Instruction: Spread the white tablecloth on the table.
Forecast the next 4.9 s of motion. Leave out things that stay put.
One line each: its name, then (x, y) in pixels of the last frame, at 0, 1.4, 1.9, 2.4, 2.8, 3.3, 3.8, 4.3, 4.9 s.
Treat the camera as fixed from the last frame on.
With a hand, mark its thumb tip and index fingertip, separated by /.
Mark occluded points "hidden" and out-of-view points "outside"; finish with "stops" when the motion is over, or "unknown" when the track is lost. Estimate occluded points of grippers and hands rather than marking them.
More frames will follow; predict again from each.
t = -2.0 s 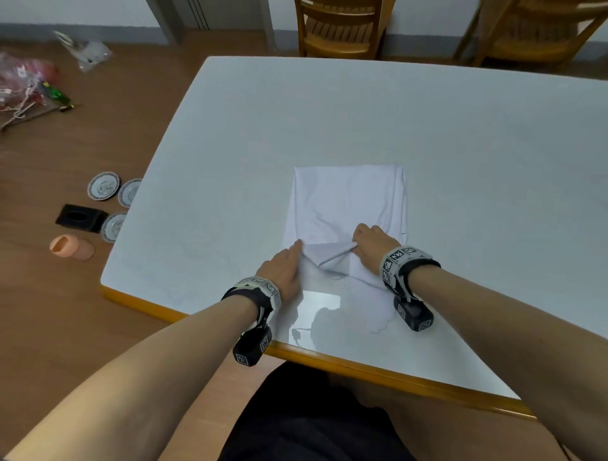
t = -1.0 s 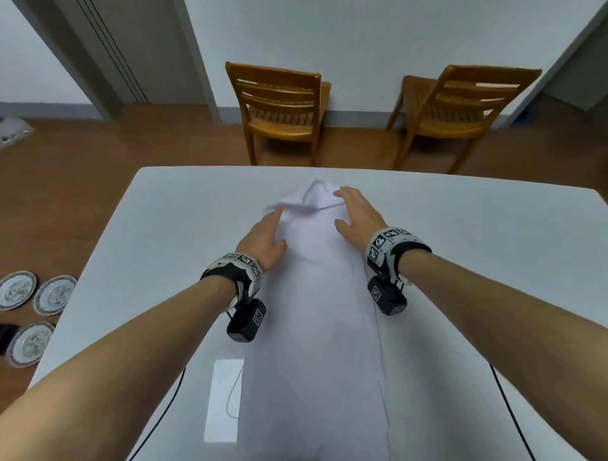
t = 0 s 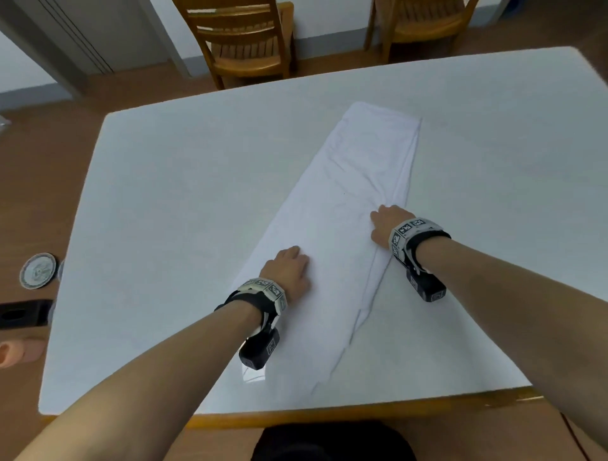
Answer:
white tablecloth: (333, 242) (254, 279) (211, 276) (200, 283) (319, 274) (336, 275) (313, 279) (273, 269) (278, 266)
left hand: (302, 279)/(301, 272) (209, 338)/(206, 333) (112, 319)/(126, 311) (133, 290)/(140, 258) (292, 269)/(294, 237) (284, 308)/(274, 282) (217, 259)/(214, 262) (169, 283)/(171, 277) (188, 288)/(191, 256)
right hand: (378, 229)/(379, 225) (283, 334)/(278, 308) (188, 304)/(186, 305) (267, 224)/(260, 218) (449, 222)/(430, 215) (440, 238)/(423, 220) (356, 193)/(355, 202) (241, 251)/(240, 245) (259, 302)/(262, 261)

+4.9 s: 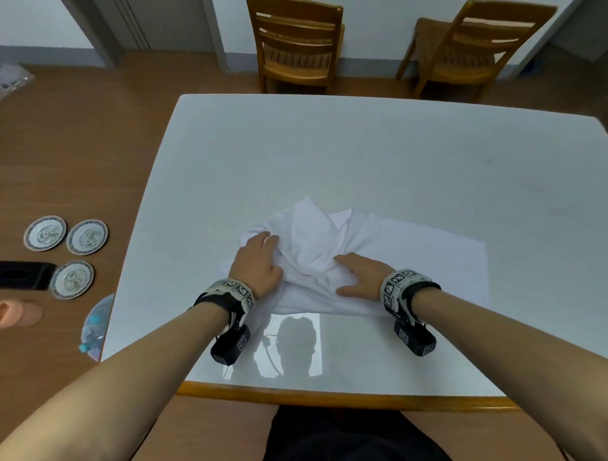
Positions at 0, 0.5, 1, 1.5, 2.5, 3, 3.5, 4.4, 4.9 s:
white tablecloth: (351, 261) (359, 260) (377, 267) (375, 263) (367, 223) (361, 221) (360, 213) (363, 224) (357, 221)
left hand: (276, 268)/(276, 240) (376, 309)/(384, 282) (405, 324)/(399, 289) (410, 285)/(399, 272) (353, 123)/(359, 123) (349, 195)/(349, 183) (343, 288)/(334, 271) (327, 307)/(331, 299) (323, 289)/(320, 282)
right hand: (338, 290)/(337, 255) (467, 323)/(463, 293) (495, 316)/(493, 314) (529, 260)/(527, 262) (484, 147)/(481, 148) (449, 180)/(447, 168) (405, 250)/(407, 251) (450, 279)/(462, 271) (440, 282)/(440, 263)

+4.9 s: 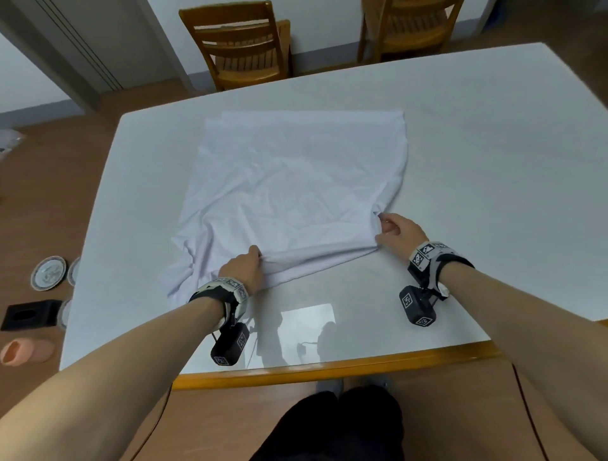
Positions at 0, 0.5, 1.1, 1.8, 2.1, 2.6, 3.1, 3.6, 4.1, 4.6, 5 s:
white tablecloth: (290, 195) (287, 193) (285, 191) (275, 190) (270, 191) (287, 182) (382, 164) (418, 155) (432, 158) (436, 160) (400, 173)
left hand: (255, 265)/(254, 259) (249, 239)/(251, 232) (262, 273)/(262, 244) (179, 335)/(175, 317) (184, 319)/(183, 299) (302, 227)/(301, 217) (431, 217)/(415, 221) (430, 200)/(427, 194) (440, 218)/(424, 199) (414, 165)/(412, 167) (355, 146)/(353, 137)
right hand: (377, 237)/(377, 219) (349, 228)/(371, 200) (392, 228)/(400, 230) (234, 272)/(222, 240) (250, 214)/(256, 219) (427, 142)/(433, 151) (578, 152)/(581, 162) (565, 166)/(581, 153) outside (562, 132)/(567, 118) (440, 121)/(443, 108)

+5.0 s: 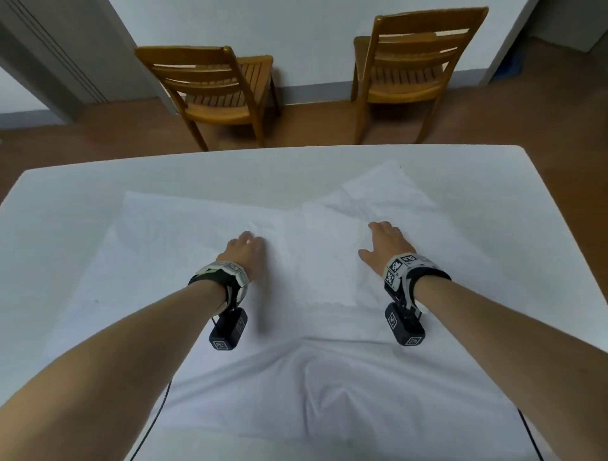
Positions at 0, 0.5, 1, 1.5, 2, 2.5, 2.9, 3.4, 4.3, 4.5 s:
white tablecloth: (304, 309) (309, 290) (315, 301) (230, 330) (136, 335) (142, 350) (144, 379) (169, 406) (435, 440) (447, 427)
left hand: (255, 264)/(259, 247) (229, 256)/(214, 237) (201, 294)/(175, 276) (118, 350)/(83, 334) (17, 402)/(6, 391) outside outside outside outside outside
right hand: (362, 248)/(373, 227) (432, 228)/(440, 233) (394, 241)/(405, 220) (273, 275)/(281, 249) (161, 271)/(170, 253) (201, 368)/(201, 362) (306, 377)/(303, 380) (393, 368)/(385, 379) (601, 362)/(574, 354) (589, 321)/(556, 315)

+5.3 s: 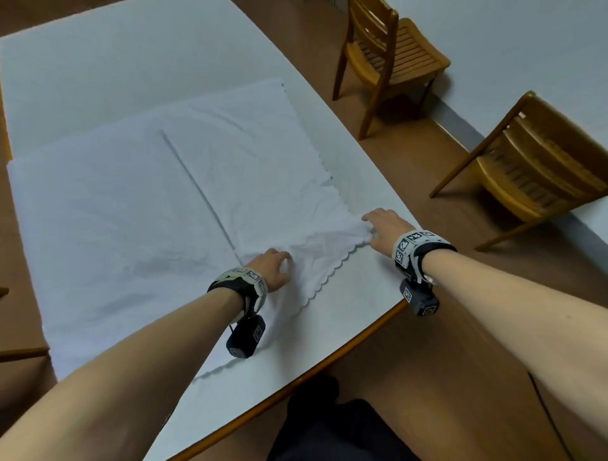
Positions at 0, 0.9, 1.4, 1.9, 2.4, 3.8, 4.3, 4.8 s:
white tablecloth: (181, 228) (262, 202) (293, 222) (306, 250) (327, 251) (327, 244) (342, 250) (331, 217)
left hand: (286, 276)/(290, 259) (371, 268)/(357, 231) (417, 275)/(408, 242) (429, 298)/(425, 296) (426, 264)/(422, 271) (324, 280)/(314, 281) (225, 262)/(222, 243) (222, 131)/(236, 146)
right hand: (373, 236)/(363, 216) (416, 211)/(424, 206) (463, 226)/(472, 220) (497, 265)/(502, 255) (471, 236)/(449, 220) (433, 126)/(445, 116) (394, 109)/(407, 106) (369, 55)/(364, 57)

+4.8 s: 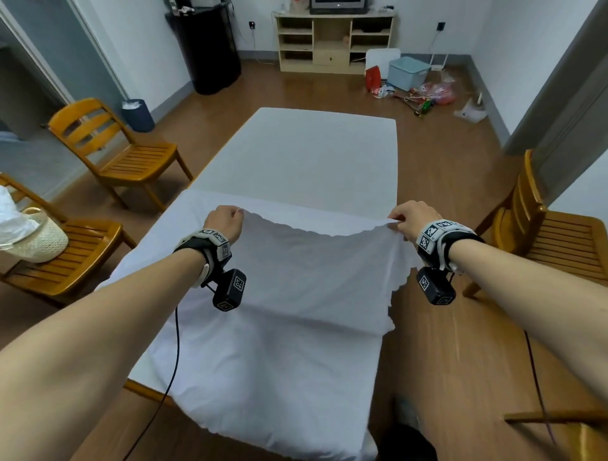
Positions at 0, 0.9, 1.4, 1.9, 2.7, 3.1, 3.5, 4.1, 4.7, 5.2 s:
white tablecloth: (271, 309) (291, 283) (265, 273) (214, 277) (206, 274) (211, 267) (209, 273) (212, 265) (238, 282) (262, 285)
left hand: (239, 211)/(243, 223) (278, 297)/(269, 298) (186, 323)/(179, 325) (154, 315)/(136, 326) (133, 336)/(133, 341) (84, 366)/(89, 369) (137, 313)/(124, 305) (74, 310)/(88, 302) (170, 295)/(164, 292) (246, 296)/(240, 294)
right hand: (390, 225)/(388, 224) (347, 227)/(343, 230) (231, 255)/(229, 260) (165, 298)/(161, 289) (167, 270)/(170, 269) (198, 203)/(206, 203) (176, 248)/(161, 235) (186, 210)/(191, 210) (218, 226)/(222, 225) (291, 236)/(292, 234)

